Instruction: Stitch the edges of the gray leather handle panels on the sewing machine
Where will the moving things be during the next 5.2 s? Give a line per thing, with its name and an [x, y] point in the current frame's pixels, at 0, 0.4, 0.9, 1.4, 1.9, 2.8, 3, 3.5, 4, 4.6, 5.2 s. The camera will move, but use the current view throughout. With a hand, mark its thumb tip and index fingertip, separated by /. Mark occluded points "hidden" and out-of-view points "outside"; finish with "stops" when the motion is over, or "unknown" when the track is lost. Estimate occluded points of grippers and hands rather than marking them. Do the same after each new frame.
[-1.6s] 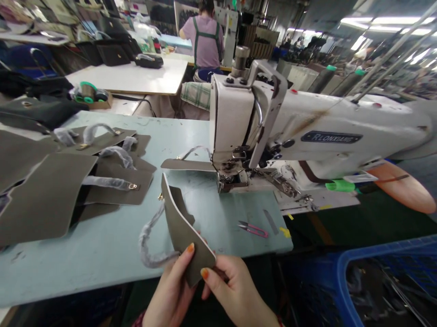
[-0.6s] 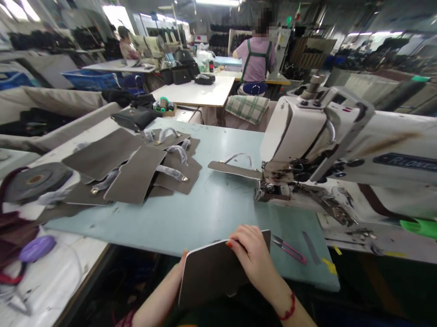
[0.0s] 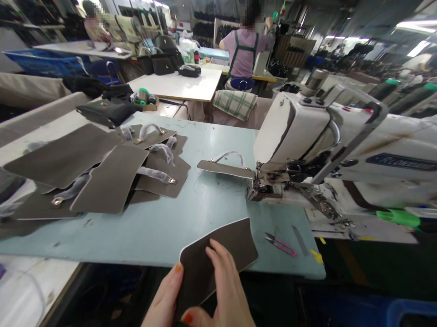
gray leather panel with handle: [215, 259] [226, 250] [222, 275] [224, 296] [227, 318] [208, 303] [209, 304] [211, 302] [219, 305] [222, 309] [219, 295]
left hand: [182, 262]/[197, 254] [207, 293]/[212, 256] [201, 299]/[220, 271] unknown
right hand: [190, 310]/[213, 247] [218, 296]/[211, 258] [236, 302]/[220, 294] unknown

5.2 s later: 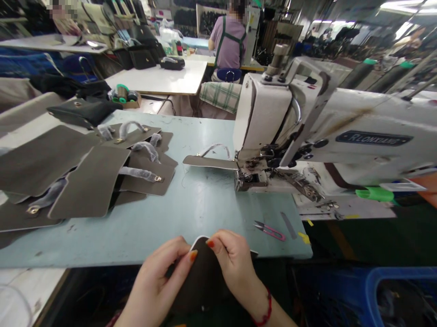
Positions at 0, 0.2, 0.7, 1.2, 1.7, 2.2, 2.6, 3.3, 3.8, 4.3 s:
gray leather panel with handle: [203, 282] [190, 269] [202, 221] [203, 228] [214, 182] [226, 182] [226, 181] [225, 167] [225, 159] [225, 158]
left hand: [191, 254]/[189, 270] [160, 241]/[158, 252] [211, 270]/[217, 263] [198, 247]/[211, 235] [220, 196]/[220, 208] [231, 178]/[232, 181] [233, 175]/[232, 175] [236, 181]/[235, 185] [230, 174]/[236, 173] [231, 173]/[236, 172]
right hand: [209, 238]/[212, 258] [229, 239]/[229, 252] [219, 240]/[212, 250] [217, 257]/[207, 266] [230, 208]/[227, 222] [237, 186]/[235, 199] [239, 184]/[237, 198] [239, 185]/[236, 198] [240, 186]/[240, 200] [239, 184]/[239, 201]

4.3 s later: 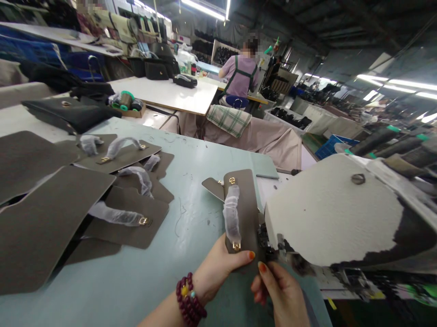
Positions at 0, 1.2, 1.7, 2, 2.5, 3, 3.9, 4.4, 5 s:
gray leather panel with handle: [241, 213] [229, 238] [230, 245] [230, 244] [228, 239] [219, 215] [202, 256] [216, 263] [216, 263]
pink thread snips: outside outside outside outside outside outside outside outside [297, 313]
left hand: [257, 253]/[257, 240] [256, 261]/[251, 259] [257, 257]/[253, 257] unknown
right hand: [260, 262]/[255, 285] [262, 268]/[251, 281] [263, 263]/[252, 283] [258, 254]/[248, 275] [255, 256]/[245, 269] [255, 265]/[241, 274] [275, 275]/[266, 283] [281, 319]/[276, 302] [303, 321]/[292, 311]

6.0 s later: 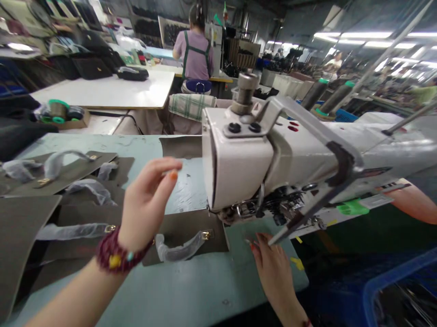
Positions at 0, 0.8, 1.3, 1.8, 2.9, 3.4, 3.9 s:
gray leather panel with handle: [184, 237] [161, 257] [163, 248] [172, 240] [165, 241] [162, 231] [186, 217]
pink thread snips: [253, 244] [266, 246] stops
left hand: [174, 180]/[179, 174] [207, 242]/[210, 218] [209, 230]/[207, 217] [207, 228]/[200, 226] [211, 226]/[204, 226] unknown
right hand: [258, 244]/[256, 237] [225, 235]/[223, 254] [224, 224]/[220, 244] [233, 227]/[216, 241] [221, 232]/[210, 244] [221, 223]/[210, 236] [219, 216]/[214, 238]

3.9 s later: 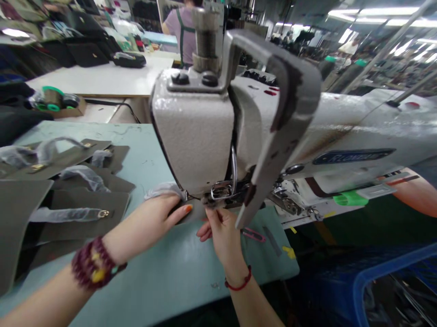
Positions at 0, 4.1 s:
gray leather panel with handle: [174, 204] [189, 276]
left hand: [188, 209]/[184, 205] [207, 203]/[212, 200]
right hand: [208, 204]/[203, 225] [202, 213]/[208, 229]

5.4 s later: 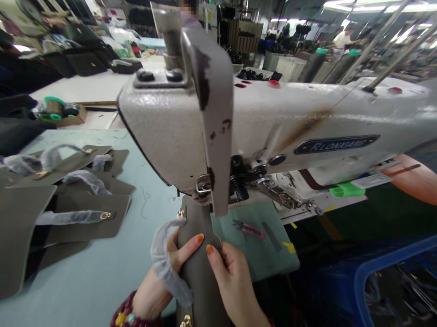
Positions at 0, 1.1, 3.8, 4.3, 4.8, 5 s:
gray leather panel with handle: [199, 263] [189, 232] [173, 214] [176, 214] [182, 228] [190, 230]
right hand: [210, 246]/[207, 263] [203, 206]/[204, 226] [194, 207]/[188, 221] [192, 212]/[187, 223] [197, 212]/[193, 224] [200, 214]/[198, 225]

